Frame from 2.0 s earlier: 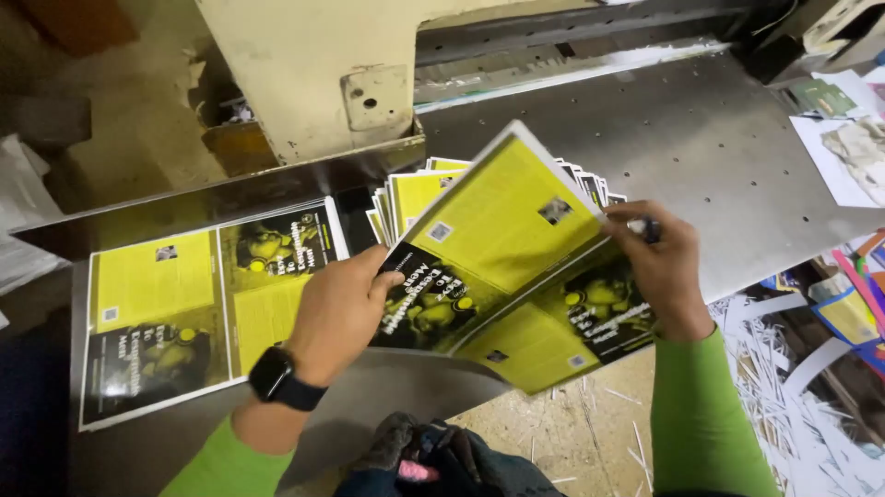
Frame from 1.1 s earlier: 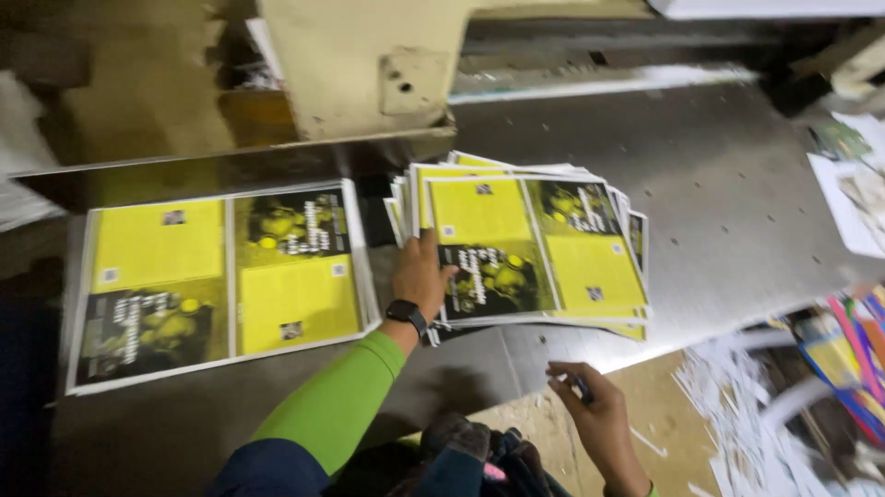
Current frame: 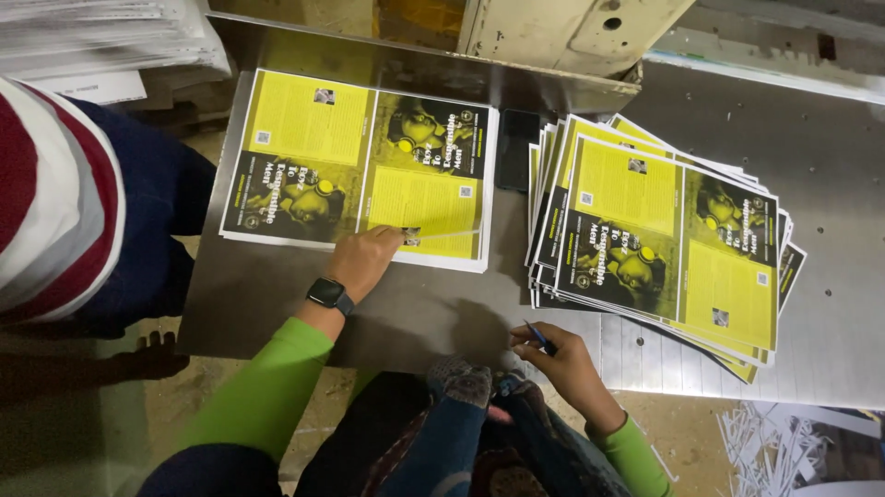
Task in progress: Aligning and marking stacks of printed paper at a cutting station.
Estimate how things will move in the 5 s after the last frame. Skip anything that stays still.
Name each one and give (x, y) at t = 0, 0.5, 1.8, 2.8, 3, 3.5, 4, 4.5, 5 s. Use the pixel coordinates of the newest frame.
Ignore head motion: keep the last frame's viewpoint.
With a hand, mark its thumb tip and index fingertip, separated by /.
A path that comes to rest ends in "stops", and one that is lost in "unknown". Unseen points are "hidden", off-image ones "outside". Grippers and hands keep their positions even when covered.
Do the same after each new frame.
yellow and black printed sheet: (362, 168) (384, 241) (100, 415) (281, 375) (262, 380) (228, 374) (221, 362) stops
blue utility knife: (541, 340) (521, 278) (492, 313) (409, 298) (406, 287) (242, 260) stops
left hand: (393, 240)/(395, 244) (410, 330)/(415, 325) outside (289, 314)/(241, 276) (297, 325)/(243, 283) (297, 331)/(245, 291) stops
right hand: (515, 348)/(511, 334) (480, 286)/(495, 285) (468, 318)/(449, 309) (406, 321)/(401, 302) (403, 305)/(391, 278) (249, 273)/(235, 255) (238, 263)/(225, 251) (237, 263)/(224, 252) (243, 266)/(233, 256)

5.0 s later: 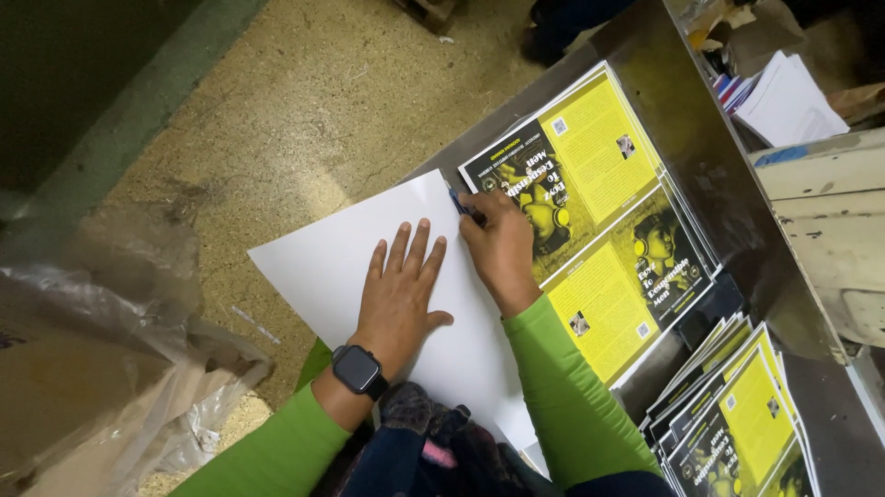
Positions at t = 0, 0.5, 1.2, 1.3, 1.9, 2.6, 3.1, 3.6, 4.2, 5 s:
blue utility knife: (465, 206) (478, 236) (479, 246) (478, 245) (480, 255) (516, 329) (544, 391) (573, 451) (581, 446) (525, 263)
left hand: (451, 319)/(443, 241) (452, 319)/(442, 240) (451, 320)/(451, 236) (450, 320)/(450, 234) (448, 321)/(450, 231) (449, 319)/(450, 232) (452, 317)/(448, 225) (455, 313)/(446, 220) (426, 266)/(395, 175) (393, 214)/(386, 210)
right hand: (463, 220)/(461, 201) (477, 249)/(474, 231) (474, 257)/(473, 237) (474, 256)/(473, 235) (480, 267)/(477, 247) (517, 340)/(512, 321) (543, 397)/(539, 379) (569, 453)/(564, 432) (572, 446)/(572, 426) (486, 274)/(496, 262)

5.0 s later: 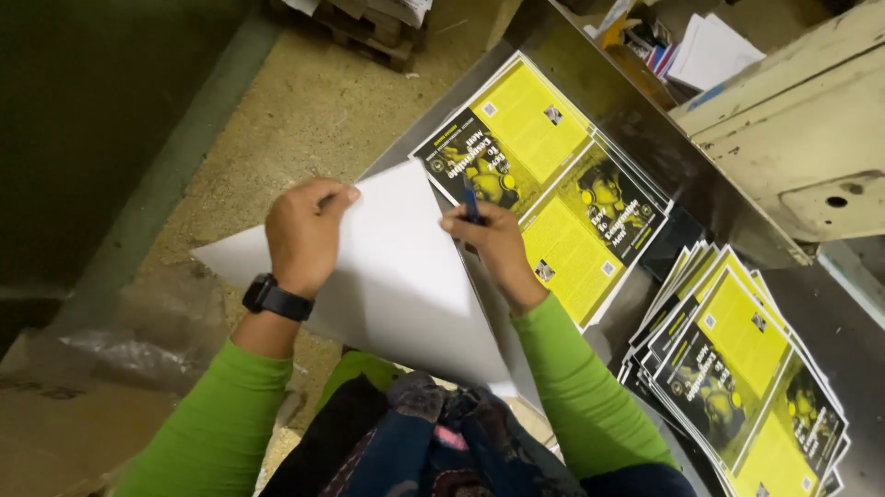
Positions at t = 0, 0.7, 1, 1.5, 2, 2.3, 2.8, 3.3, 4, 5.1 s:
yellow and black printed sheet: (380, 276) (409, 295) (465, 320) (426, 353) (461, 314) (473, 293) (407, 235) (482, 228) (540, 238) (555, 336)
blue utility knife: (470, 210) outside (605, 384) (625, 307) (612, 474) (626, 412) (556, 290) (673, 269) (760, 322) (688, 386)
left hand: (352, 187)/(348, 188) (388, 217)/(386, 216) (481, 279)/(469, 285) (485, 328)/(469, 330) (381, 235)/(380, 244) (298, 154)/(289, 158) (236, 80)/(238, 93) (340, 99)/(340, 93) (363, 125)/(344, 144) (416, 283)/(441, 273)
right hand: (439, 224)/(448, 215) outside/(607, 489) (566, 388)/(570, 369) (576, 300)/(586, 298) (600, 475)/(610, 481) (594, 434)/(607, 370) (525, 287)/(534, 285) (629, 256)/(635, 267) (702, 309)/(710, 305) (649, 377)/(653, 369)

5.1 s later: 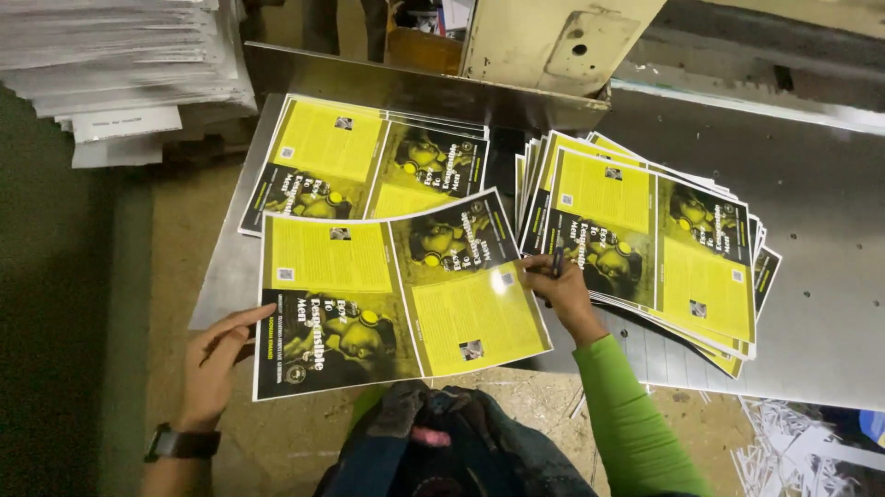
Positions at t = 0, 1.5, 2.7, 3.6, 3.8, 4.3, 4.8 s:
yellow and black printed sheet: (401, 297) (644, 228) stops
yellow and black printed sheet: (376, 173) (369, 252) (417, 275) (188, 399) (254, 369) (326, 341) (317, 351)
blue utility knife: (557, 264) (517, 263) (560, 297) (359, 336) (356, 299) (413, 269) (259, 253)
left hand: (246, 328)/(267, 308) (359, 327)/(373, 315) (281, 406)/(268, 331) (264, 446)/(261, 412) (342, 425)/(343, 390) (294, 300)/(253, 257) (298, 310)/(254, 269)
right hand: (526, 277)/(525, 269) (497, 264)/(491, 273) (528, 302)/(524, 295) (340, 314)/(317, 335) (342, 335)/(340, 313) (409, 296)/(406, 272) (262, 264)/(252, 248)

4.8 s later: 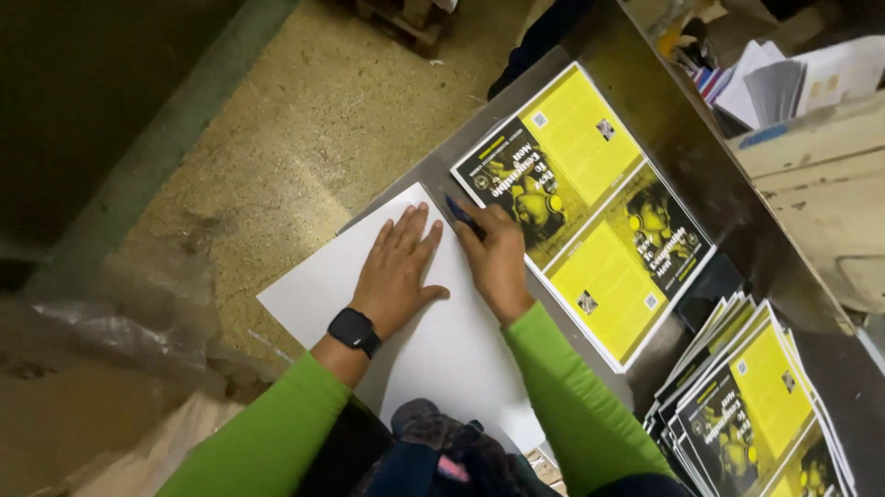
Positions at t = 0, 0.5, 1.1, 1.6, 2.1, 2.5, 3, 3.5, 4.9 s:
yellow and black printed sheet: (408, 324) (407, 322) (409, 323) (411, 319) (406, 315) (410, 310) (412, 313) (413, 323) (425, 337)
blue utility knife: (462, 215) (442, 207) (454, 222) (499, 284) (545, 348) (581, 398) (600, 438) (549, 331) (467, 231)
left hand: (449, 296)/(439, 222) (447, 297)/(428, 223) (448, 297)/(428, 223) (456, 298)/(434, 216) (462, 299)/(450, 218) (462, 298)/(449, 216) (459, 299)/(446, 216) (399, 247)/(350, 195) (380, 201)/(373, 199)
right hand: (457, 229)/(458, 204) (435, 217)/(431, 197) (450, 232)/(446, 215) (497, 294)/(491, 280) (544, 355)/(536, 339) (573, 402)/(570, 386) (600, 441)/(592, 427) (544, 336)/(541, 321) (440, 253)/(448, 246)

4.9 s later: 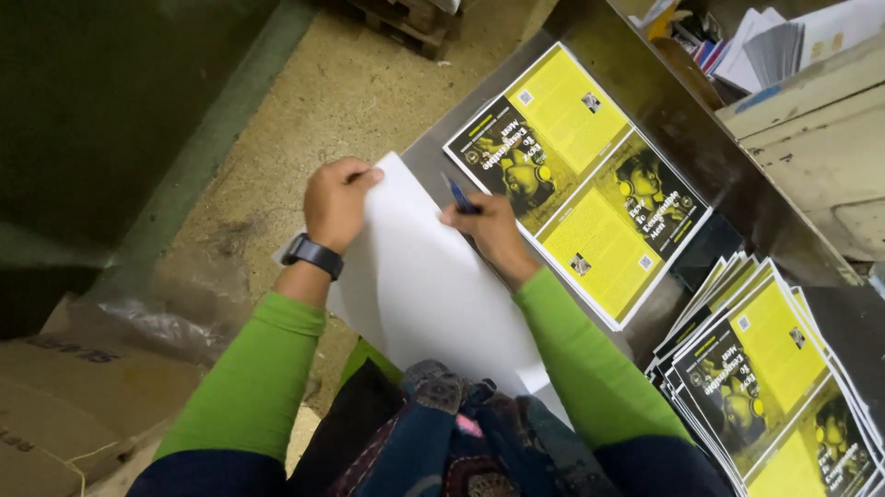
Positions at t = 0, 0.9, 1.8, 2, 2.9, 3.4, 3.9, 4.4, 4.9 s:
yellow and black printed sheet: (429, 297) (414, 256) (487, 223) (464, 239) (546, 242) (539, 255) (503, 244) (488, 229) (464, 275)
blue utility knife: (462, 199) outside (635, 367) (629, 350) (635, 368) (632, 370) (631, 378) (646, 387) (622, 355)
left hand: (382, 175)/(377, 175) (339, 134)/(335, 132) (360, 96)/(357, 100) (360, 118)/(358, 104) (384, 221)/(390, 202) (384, 243)/(375, 242) (365, 248)/(362, 233) (343, 250)/(326, 255) (287, 331)/(278, 322)
right hand: (438, 219)/(445, 214) outside (615, 375)/(623, 341) (600, 346)/(607, 320) (600, 356)/(611, 358) (602, 359)/(609, 358) (597, 363)/(606, 362) (607, 374)/(618, 374) (588, 348)/(597, 344)

